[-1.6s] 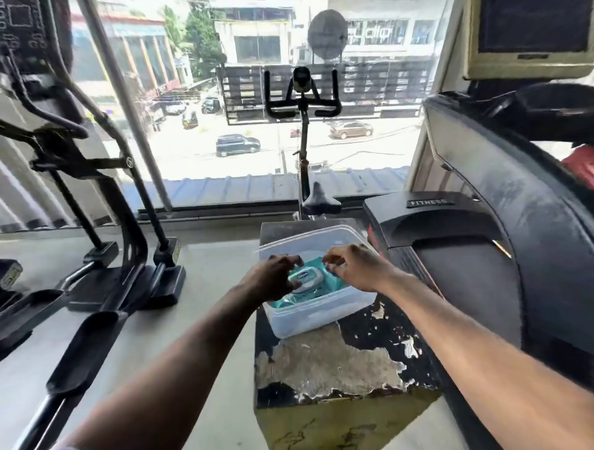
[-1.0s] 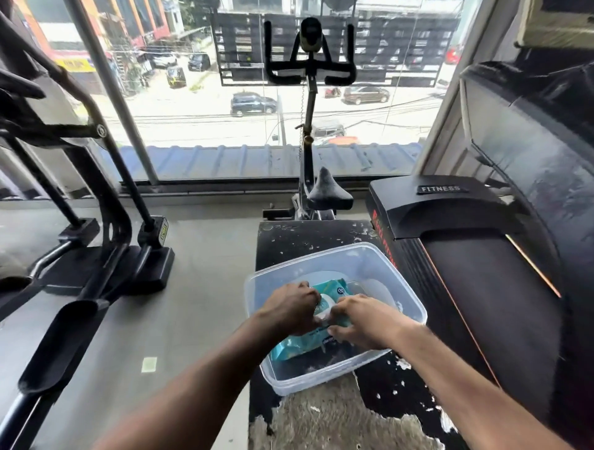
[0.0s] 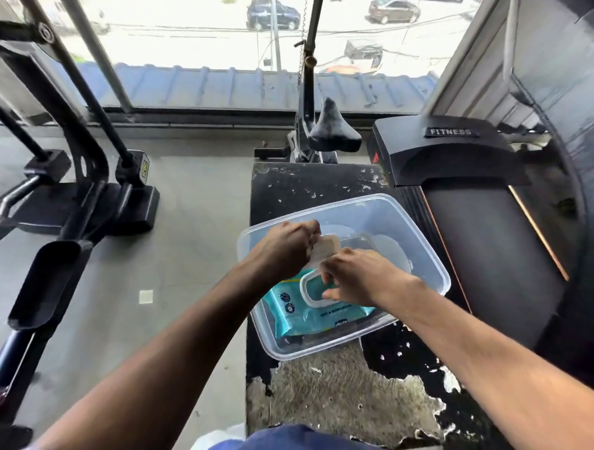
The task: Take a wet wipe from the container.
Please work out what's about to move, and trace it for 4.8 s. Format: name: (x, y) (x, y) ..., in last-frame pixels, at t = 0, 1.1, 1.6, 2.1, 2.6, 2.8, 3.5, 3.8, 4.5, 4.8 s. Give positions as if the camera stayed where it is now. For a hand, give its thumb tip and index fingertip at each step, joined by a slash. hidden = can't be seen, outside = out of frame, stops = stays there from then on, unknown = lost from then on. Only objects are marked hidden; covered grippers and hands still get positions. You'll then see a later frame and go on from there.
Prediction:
left hand: (309, 234)/(312, 235) (308, 263)/(319, 260) (313, 271)/(318, 261) (314, 278)/(321, 267) (308, 283)/(312, 272) (309, 284)/(314, 275) (307, 282)/(312, 278) (308, 286)/(317, 281) (306, 306)/(325, 280) (309, 308)/(322, 284)
right hand: (322, 291)/(328, 281) (339, 272)/(331, 279) (318, 280)/(319, 275) (331, 280)/(332, 283) (322, 280)/(324, 277) (330, 281)/(330, 282) (325, 283)/(328, 283) (337, 279)/(335, 273) (337, 276)/(340, 275) (322, 288)/(320, 274)

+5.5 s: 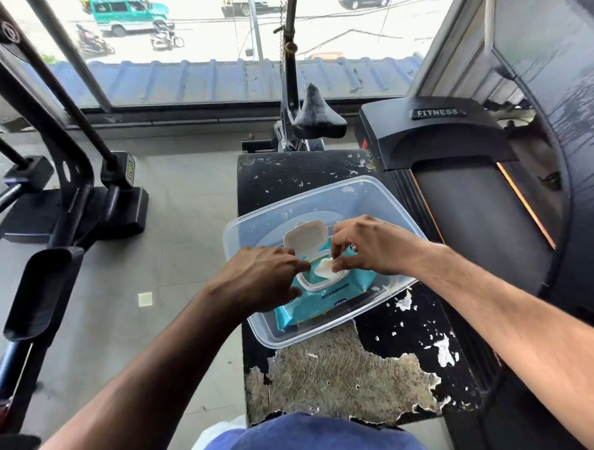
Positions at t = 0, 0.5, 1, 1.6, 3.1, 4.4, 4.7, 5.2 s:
teal wet wipe pack with flip lid: (320, 284) (323, 283) (321, 285) (320, 285) (342, 285) (334, 278) (325, 277) (320, 281)
white wet wipe: (325, 268) (331, 267) (334, 269) (331, 265) (353, 256) (362, 248) (358, 241) (354, 246)
left hand: (308, 282)/(318, 260) (325, 269)/(330, 263) (325, 272)/(329, 270) (317, 264)/(312, 268) (316, 259)/(331, 262) (311, 267)/(332, 258) (308, 266)/(321, 259) (336, 235)/(336, 226)
right hand: (330, 268)/(336, 262) (331, 267)/(348, 256) (345, 267)/(343, 258) (345, 272)/(353, 266) (369, 247)/(360, 242) (383, 242)/(386, 238) (388, 213)/(381, 211) (383, 221)/(377, 191)

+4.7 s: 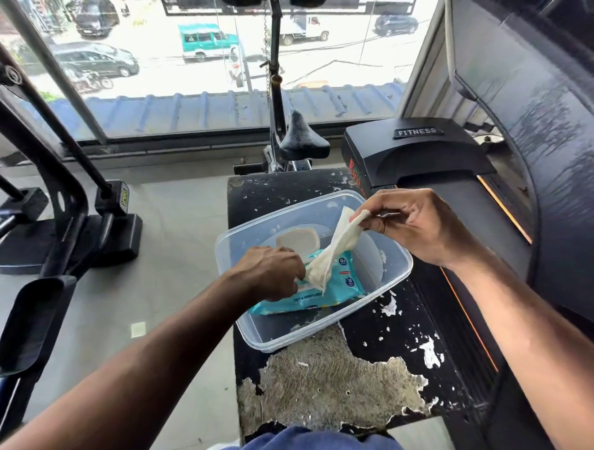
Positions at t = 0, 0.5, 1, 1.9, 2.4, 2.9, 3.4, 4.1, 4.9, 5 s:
white wet wipe: (336, 248) (334, 253) (329, 248) (317, 248) (319, 253) (316, 242) (313, 248) (311, 248) (334, 229) (341, 228)
left hand: (295, 277)/(308, 269) (318, 244)/(318, 237) (322, 238)/(320, 224) (305, 228)/(305, 217) (315, 223)/(317, 221) (297, 214)/(299, 215) (298, 219)/(302, 213) (313, 220)/(306, 217) (291, 253)/(294, 238) (289, 254)/(293, 241)
right hand: (360, 220)/(355, 220) (358, 229)/(351, 202) (344, 244)/(339, 209) (336, 231)/(336, 215) (329, 236)/(338, 221) (348, 209)/(342, 208) (324, 226)/(337, 192) (316, 241)/(308, 214) (351, 189)/(342, 181) (339, 197)/(334, 182)

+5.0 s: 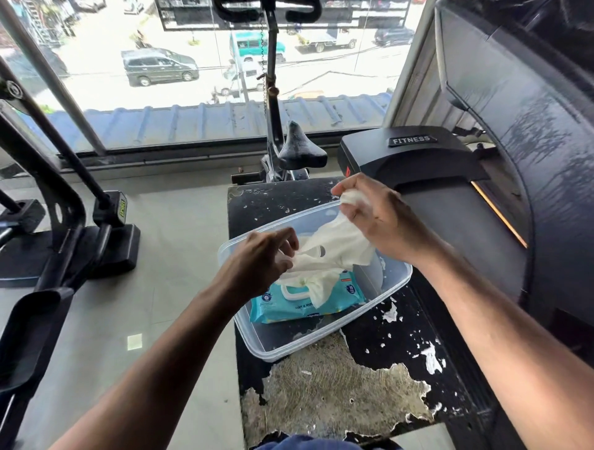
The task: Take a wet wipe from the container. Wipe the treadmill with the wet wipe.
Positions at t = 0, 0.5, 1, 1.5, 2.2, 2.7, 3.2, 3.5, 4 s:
teal wet wipe pack with flip lid: (306, 296) (311, 292) (310, 292) (319, 280) (319, 280) (319, 280) hidden hidden hidden
white wet wipe: (342, 237) (353, 245) (372, 241) (448, 270) outside outside outside outside outside
left hand: (291, 263)/(295, 250) (311, 288)/(315, 283) (307, 292)/(323, 248) (442, 249)/(439, 236) outside outside outside outside (576, 86)/outside
right hand: (339, 207)/(334, 192) (356, 214)/(334, 217) (376, 203)/(357, 204) (490, 225)/(499, 207) outside outside outside outside outside

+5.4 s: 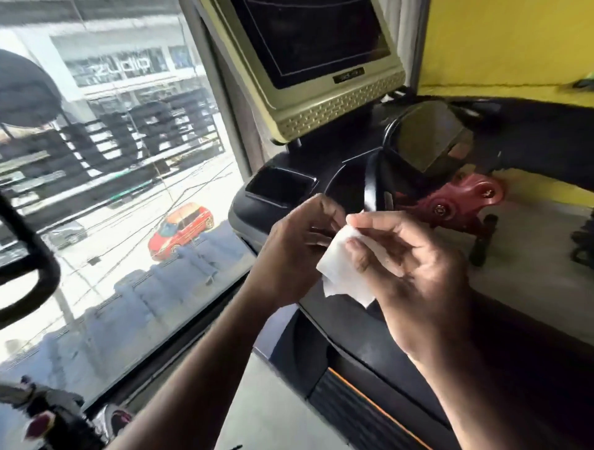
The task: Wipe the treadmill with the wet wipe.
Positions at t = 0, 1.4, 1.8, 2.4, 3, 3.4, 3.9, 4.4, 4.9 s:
white wet wipe: (349, 267) (263, 269) (264, 272) (320, 327) (364, 355) (339, 334) (311, 286) (248, 253) (452, 392)
left hand: (351, 254)/(346, 232) (293, 234)/(328, 213) (294, 233)/(329, 212) (297, 242)/(337, 223) (305, 252)/(354, 228) (313, 259)/(367, 230) (315, 246)/(360, 238) (288, 219)/(320, 208) (339, 287)/(394, 272)
right hand: (353, 244)/(358, 223) (272, 276)/(276, 263) (272, 276)/(273, 264) (335, 334)/(333, 322) (379, 362)/(384, 354) (355, 342)/(357, 336) (326, 293)/(327, 290) (262, 252)/(259, 250) (468, 393)/(482, 402)

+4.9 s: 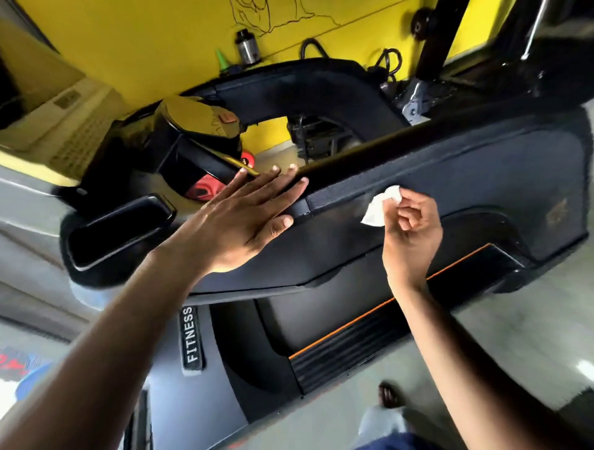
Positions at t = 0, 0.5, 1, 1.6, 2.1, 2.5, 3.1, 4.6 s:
white wet wipe: (381, 207) (406, 192) (342, 236) (362, 240) (442, 211) (450, 185) (445, 169) (539, 135)
left hand: (289, 214)/(303, 175) (359, 182)/(375, 149) (363, 183)/(381, 149) (365, 186)/(379, 150) (397, 183)/(411, 149) (462, 152)/(471, 124) (461, 134)/(476, 117) (545, 113)/(560, 101)
right hand: (384, 199)/(393, 191) (413, 184)/(414, 179) (355, 226)/(351, 221) (372, 237)/(368, 230) (444, 209)/(451, 199) (414, 210)/(445, 184) (411, 193)/(435, 173) (518, 143)/(538, 140)

